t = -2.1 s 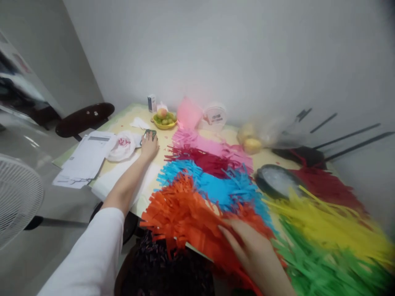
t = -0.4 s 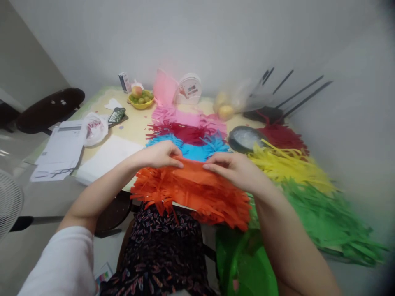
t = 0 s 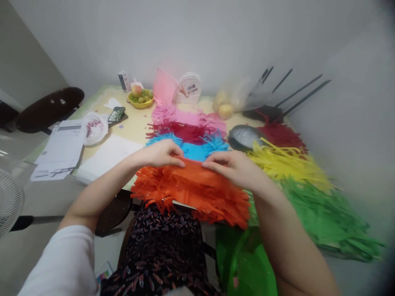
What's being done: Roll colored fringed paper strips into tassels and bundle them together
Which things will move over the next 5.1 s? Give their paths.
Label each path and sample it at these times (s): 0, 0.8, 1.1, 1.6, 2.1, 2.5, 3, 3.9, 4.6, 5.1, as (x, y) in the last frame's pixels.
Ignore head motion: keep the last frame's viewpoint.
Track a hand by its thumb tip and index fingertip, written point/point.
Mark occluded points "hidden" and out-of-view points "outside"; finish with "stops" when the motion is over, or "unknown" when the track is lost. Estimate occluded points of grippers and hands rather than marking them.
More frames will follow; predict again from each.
orange fringed paper strip: (194, 170) (193, 170) (190, 167) (190, 167) (192, 170) (195, 168) (193, 168) (191, 171) (187, 169) (192, 157)
left hand: (185, 167)/(177, 169) (187, 173)/(182, 177) (181, 166)/(184, 170) (177, 162)/(174, 167) (183, 167)/(180, 168) (184, 163)/(187, 165) (181, 167)/(184, 162) (178, 172)/(184, 175) (180, 174)/(188, 175) (190, 160)/(197, 157)
right hand: (202, 165)/(203, 171) (201, 170)/(202, 175) (203, 168)/(203, 170) (208, 173)/(204, 177) (203, 174)/(204, 175) (208, 171)/(204, 167) (205, 173)/(202, 164) (204, 174)/(197, 175) (187, 176)/(185, 180) (195, 162)/(191, 159)

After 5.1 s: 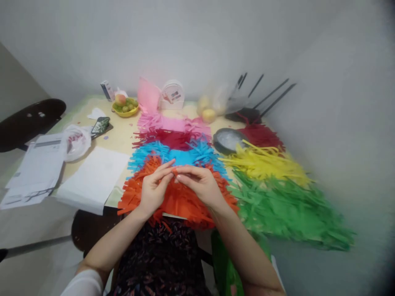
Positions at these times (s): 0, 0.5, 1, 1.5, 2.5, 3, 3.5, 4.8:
orange fringed paper strip: (175, 173) (159, 162) (168, 167) (167, 178) (166, 187) (165, 188) (165, 188) (109, 134)
left hand: (173, 176)/(180, 171) (156, 160)/(161, 165) (171, 167)/(171, 167) (168, 180)/(169, 180) (172, 188)/(167, 191) (172, 191)/(166, 191) (172, 190)/(170, 190) (127, 123)/(128, 120)
right hand: (176, 178)/(173, 175) (227, 141)/(226, 143) (215, 139)/(213, 138) (173, 179)/(172, 178) (173, 181)/(173, 186) (170, 187)/(170, 189) (172, 186)/(172, 187) (189, 215)/(180, 206)

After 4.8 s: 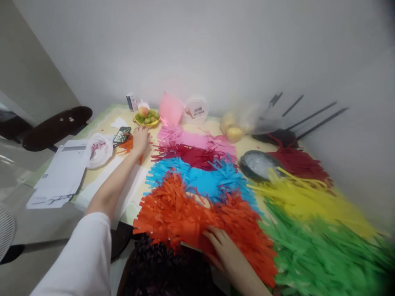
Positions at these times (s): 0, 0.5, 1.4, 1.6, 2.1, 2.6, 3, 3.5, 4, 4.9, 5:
orange fringed paper strip: hidden (205, 231) (206, 233) (207, 235) (206, 235) (197, 216) (173, 177) (159, 167) (204, 208) (215, 213) (215, 214)
left hand: (151, 134)/(151, 130) (197, 246)/(199, 231) (199, 236)/(196, 233) (201, 237)/(199, 236) (199, 233)/(198, 235) (189, 219)/(191, 220) (154, 169)/(156, 167) (164, 184)/(166, 184) (174, 210)/(187, 208) (181, 210)/(197, 215) (181, 212)/(196, 219)
right hand: (211, 247)/(201, 233) (213, 246)/(212, 251) (216, 238)/(216, 240) (217, 240)/(215, 242) (217, 237)/(214, 241) (200, 254)/(187, 234) (197, 248)/(189, 230) (222, 249)/(228, 233) (233, 221)/(214, 211) (246, 224)/(233, 231) (249, 224)/(237, 236)

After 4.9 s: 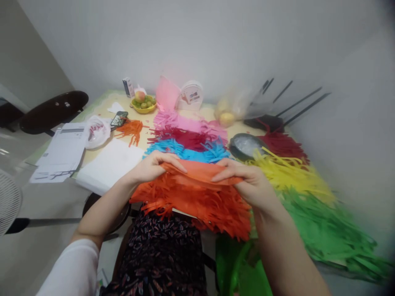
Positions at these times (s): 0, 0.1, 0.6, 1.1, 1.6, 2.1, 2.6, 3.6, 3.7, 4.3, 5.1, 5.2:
orange fringed paper strip: (199, 173) (199, 174) (199, 180) (195, 178) (195, 177) (193, 174) (196, 176) (193, 179) (192, 178) (184, 175) (189, 168) (189, 167)
left hand: (170, 171)/(184, 173) (170, 171)/(182, 175) (192, 185)/(180, 186) (188, 178)/(176, 176) (177, 169)/(179, 177) (179, 172)/(181, 169) (180, 173)/(182, 177) (181, 179)/(187, 180) (179, 179)/(184, 182) (180, 179)/(182, 181) (186, 173)/(192, 168) (187, 171)/(190, 166)
right hand: (223, 179)/(211, 182) (225, 179)/(214, 185) (227, 185)/(212, 192) (201, 180)/(209, 190) (213, 182)/(210, 185) (206, 179)/(204, 177) (211, 182)/(207, 182) (203, 183)/(199, 182) (203, 183)/(199, 182) (193, 190)/(186, 176) (192, 172)/(189, 169) (189, 172)/(184, 169)

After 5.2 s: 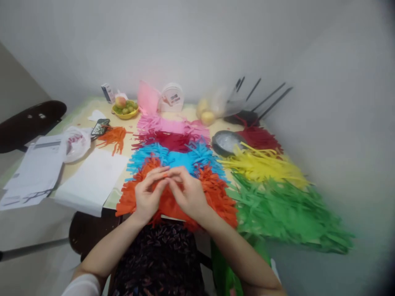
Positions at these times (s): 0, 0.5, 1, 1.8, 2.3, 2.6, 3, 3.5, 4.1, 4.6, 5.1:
orange fringed paper strip: (168, 176) (149, 172) (156, 166) (160, 182) (160, 184) (162, 183) (165, 184) (166, 182) (163, 183) (55, 166) (92, 166)
left hand: (166, 180)/(169, 175) (149, 164)/(149, 170) (156, 167)/(157, 167) (158, 183)/(159, 184) (158, 188)/(161, 188) (161, 186)/(163, 187) (165, 187)/(164, 190) (164, 187)/(162, 185) (163, 185)/(165, 186) (71, 153)/(77, 156) (147, 163)/(153, 160)
right hand: (167, 181)/(162, 179) (217, 139)/(220, 140) (227, 133)/(227, 135) (163, 184)/(162, 182) (163, 184)/(163, 191) (163, 183)/(164, 184) (166, 183)/(167, 190) (163, 185)/(165, 184) (169, 179)/(172, 183) (176, 180)/(174, 182) (188, 175)/(185, 174)

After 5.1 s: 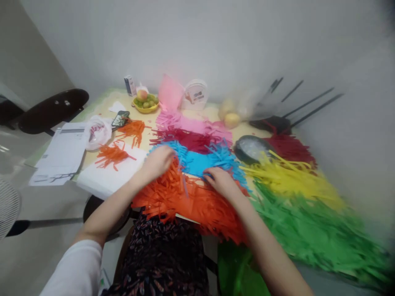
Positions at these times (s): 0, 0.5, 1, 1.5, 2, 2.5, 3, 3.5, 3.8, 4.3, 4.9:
blue fringed paper strip: (196, 163) (206, 163) (207, 165) (208, 165) (207, 164) (207, 160) (166, 106) (183, 153) (187, 187) (200, 201) (209, 230)
left hand: (168, 158)/(174, 156) (194, 173)/(194, 168) (196, 173)/(195, 166) (196, 171)/(195, 166) (195, 167)/(194, 165) (197, 159)/(197, 160) (137, 101)/(137, 104) (175, 164)/(175, 162) (172, 178)/(179, 173) (174, 176)/(179, 179) (172, 187)/(171, 197)
right hand: (207, 176)/(204, 175) (211, 173)/(208, 173) (211, 172)/(208, 170) (210, 173)/(209, 172) (210, 173)/(209, 173) (200, 176)/(196, 170) (194, 166)/(195, 161) (187, 181)/(192, 154) (201, 180)/(189, 175) (217, 185)/(206, 180) (212, 197)/(198, 169)

